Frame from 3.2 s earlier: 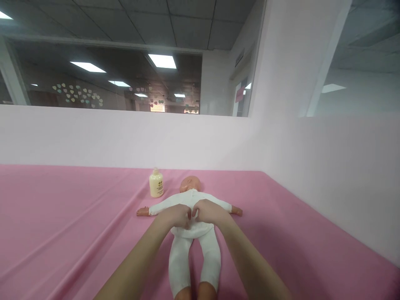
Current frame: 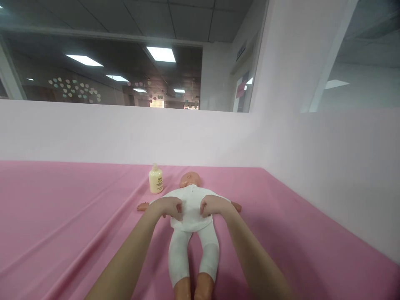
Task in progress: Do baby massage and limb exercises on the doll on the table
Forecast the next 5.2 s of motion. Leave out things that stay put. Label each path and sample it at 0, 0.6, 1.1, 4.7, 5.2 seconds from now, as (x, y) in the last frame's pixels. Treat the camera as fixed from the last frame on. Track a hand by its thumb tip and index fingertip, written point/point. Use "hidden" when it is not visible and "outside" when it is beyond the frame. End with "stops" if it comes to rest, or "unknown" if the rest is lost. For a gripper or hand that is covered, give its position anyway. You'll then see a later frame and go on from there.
left hand: (180, 222)/(182, 216) (175, 218)/(179, 217) (182, 207)/(183, 208) unknown

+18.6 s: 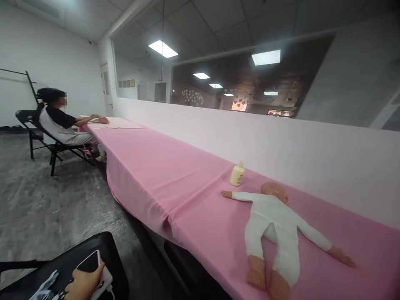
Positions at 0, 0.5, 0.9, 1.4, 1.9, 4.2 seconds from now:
smartphone in pink case: (89, 265) (143, 287) outside outside stops

